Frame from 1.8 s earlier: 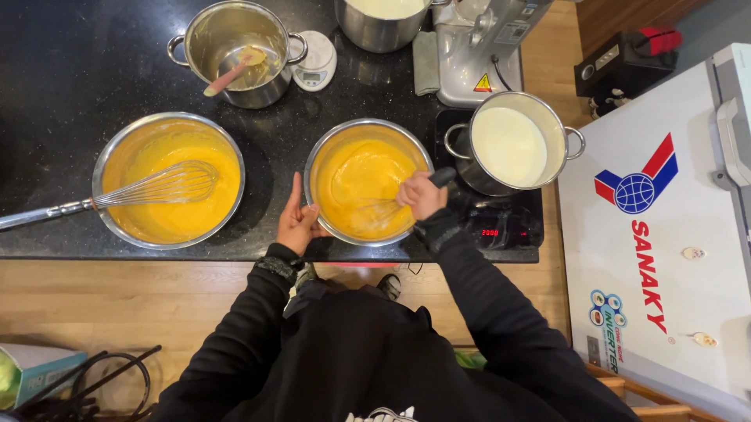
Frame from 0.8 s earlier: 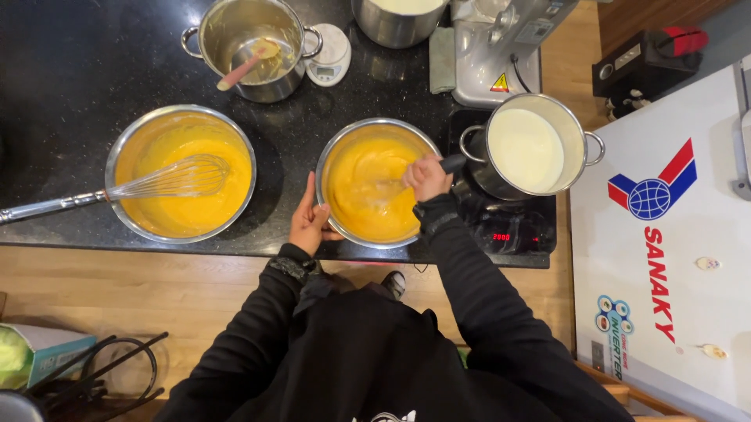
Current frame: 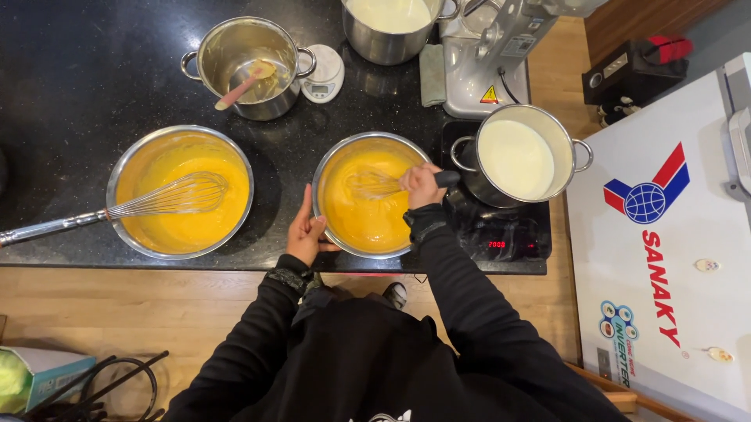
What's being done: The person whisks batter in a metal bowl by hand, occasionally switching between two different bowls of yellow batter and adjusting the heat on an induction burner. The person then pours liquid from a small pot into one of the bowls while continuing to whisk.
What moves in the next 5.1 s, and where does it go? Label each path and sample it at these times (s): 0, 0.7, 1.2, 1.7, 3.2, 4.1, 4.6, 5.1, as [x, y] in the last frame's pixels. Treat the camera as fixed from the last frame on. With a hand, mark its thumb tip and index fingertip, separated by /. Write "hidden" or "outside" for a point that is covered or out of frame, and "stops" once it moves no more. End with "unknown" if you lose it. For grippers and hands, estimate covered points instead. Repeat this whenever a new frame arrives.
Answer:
black-handled wire whisk: [405, 183] [423, 174] [394, 206] [434, 194] [388, 232] [354, 185] [421, 233] [405, 173]
smaller steel bowl of yellow batter: [374, 195] [375, 201] [376, 198] [375, 199] [370, 203] [369, 199] [370, 214] [360, 206]
left hand: [321, 219]/[303, 193] [316, 217]/[304, 189] [316, 214]/[305, 186] [314, 213]/[303, 189] [307, 218]/[299, 190] [308, 223]/[295, 195] [304, 224]/[294, 198] [297, 221]/[287, 193]
right hand: [412, 169]/[422, 186] [428, 159]/[436, 177] [394, 188]/[413, 199] [438, 181]/[451, 194] [373, 235]/[386, 242] [350, 174]/[369, 182] [422, 226]/[443, 236] [416, 157]/[427, 171]

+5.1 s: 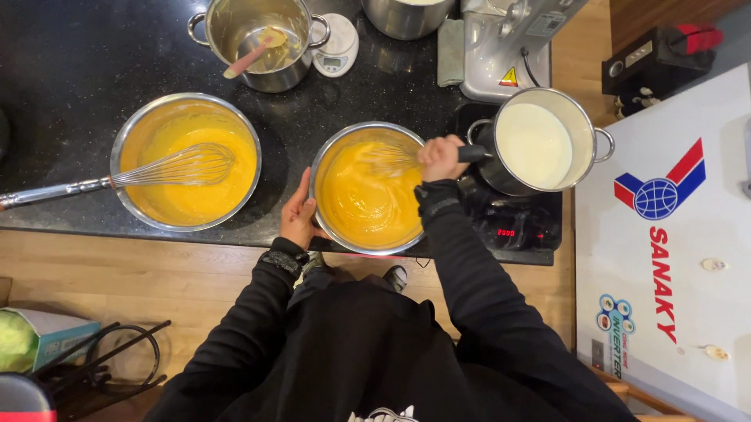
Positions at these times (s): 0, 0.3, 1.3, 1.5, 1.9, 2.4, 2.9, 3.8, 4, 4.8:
black-handled wire whisk: [422, 156] [393, 173] [405, 169] [399, 196] [441, 185] [400, 181] [447, 201] [430, 211] [450, 194] [432, 202]
smaller steel bowl of yellow batter: [374, 188] [377, 187] [379, 189] [379, 189] [380, 193] [375, 193] [380, 203] stops
right hand: [436, 140]/[446, 155] [402, 155]/[415, 167] [413, 156]/[424, 168] [402, 182]/[417, 194] [448, 165]/[459, 181] [410, 164]/[419, 177] [452, 183]/[461, 198] [433, 196]/[440, 199] [454, 179]/[464, 193] [439, 181]/[450, 197]

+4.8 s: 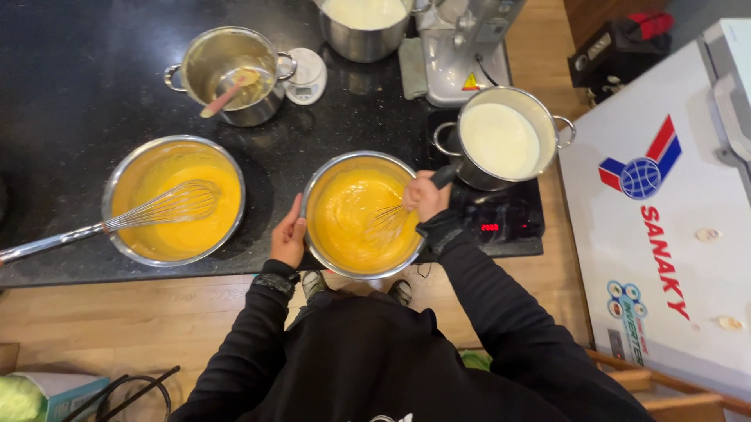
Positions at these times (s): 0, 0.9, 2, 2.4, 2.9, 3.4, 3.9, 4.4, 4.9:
black-handled wire whisk: [408, 204] [414, 190] [416, 194] [402, 165] [398, 216] [408, 164] [385, 210] [403, 169] [398, 208]
right hand: [412, 183]/[424, 197] [418, 167]/[434, 183] [418, 174]/[432, 186] [409, 142]/[422, 156] [403, 202]/[421, 207] [414, 141]/[425, 155] [387, 194]/[403, 200] [408, 153]/[418, 168] [396, 194]/[412, 202]

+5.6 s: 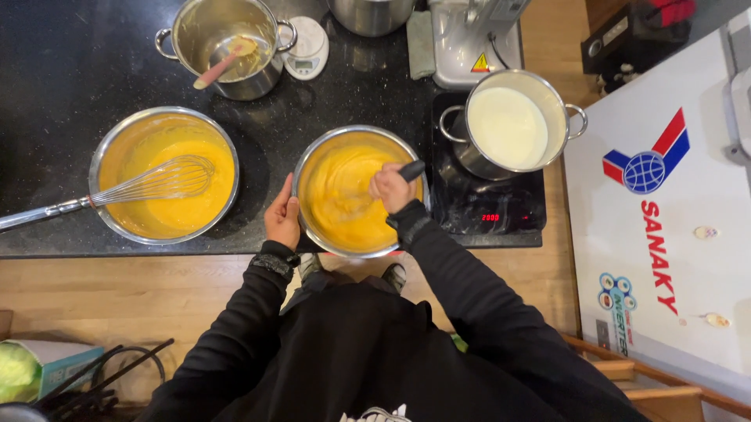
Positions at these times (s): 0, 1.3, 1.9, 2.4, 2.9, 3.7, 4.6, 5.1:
black-handled wire whisk: [377, 192] [424, 162] [423, 166] [424, 166] [407, 173] [407, 170] [432, 168] [390, 174]
right hand: [377, 179]/[392, 186] [439, 154]/[462, 169] [442, 158]/[462, 174] [442, 156]/[462, 172] [410, 159]/[420, 175] [406, 153]/[419, 167] [457, 139]/[461, 160] [403, 146]/[408, 158]

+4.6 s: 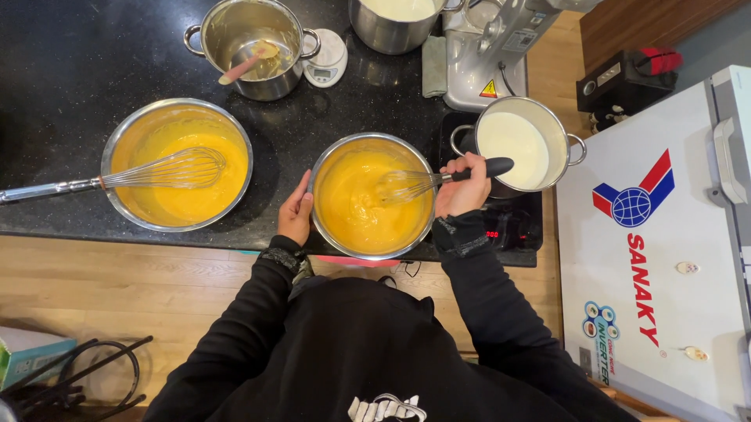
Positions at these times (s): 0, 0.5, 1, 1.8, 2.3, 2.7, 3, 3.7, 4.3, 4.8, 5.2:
black-handled wire whisk: [441, 178] [397, 182] [422, 187] [457, 159] [460, 170] [463, 183] [463, 188] [468, 182] [465, 179] [462, 182] [452, 187]
right hand: [467, 153]/[469, 173] [412, 156]/[415, 168] [420, 170]/[429, 180] [485, 144]/[497, 161] [497, 156]/[501, 174] [508, 169]/[506, 193] [510, 176]/[507, 199] [521, 169]/[517, 188] [522, 169]/[516, 182] [518, 171]/[511, 183] [490, 167]/[486, 181]

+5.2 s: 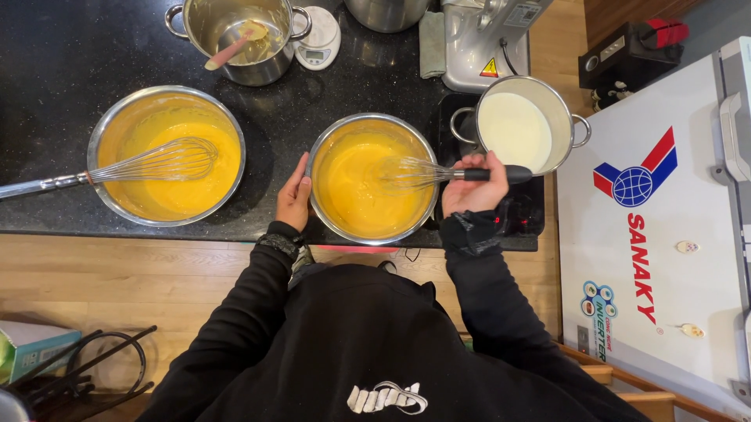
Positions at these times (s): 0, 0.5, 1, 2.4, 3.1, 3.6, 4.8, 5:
black-handled wire whisk: [452, 173] [393, 162] [417, 181] [441, 176] [451, 185] [424, 182] [434, 169] [448, 164]
right hand: [492, 152]/[487, 166] [412, 134]/[407, 164] [412, 153]/[425, 183] [481, 162]/[478, 204] [495, 180]/[486, 207] [434, 170]/[429, 198] [435, 144]/[434, 168] [458, 135]/[470, 173]

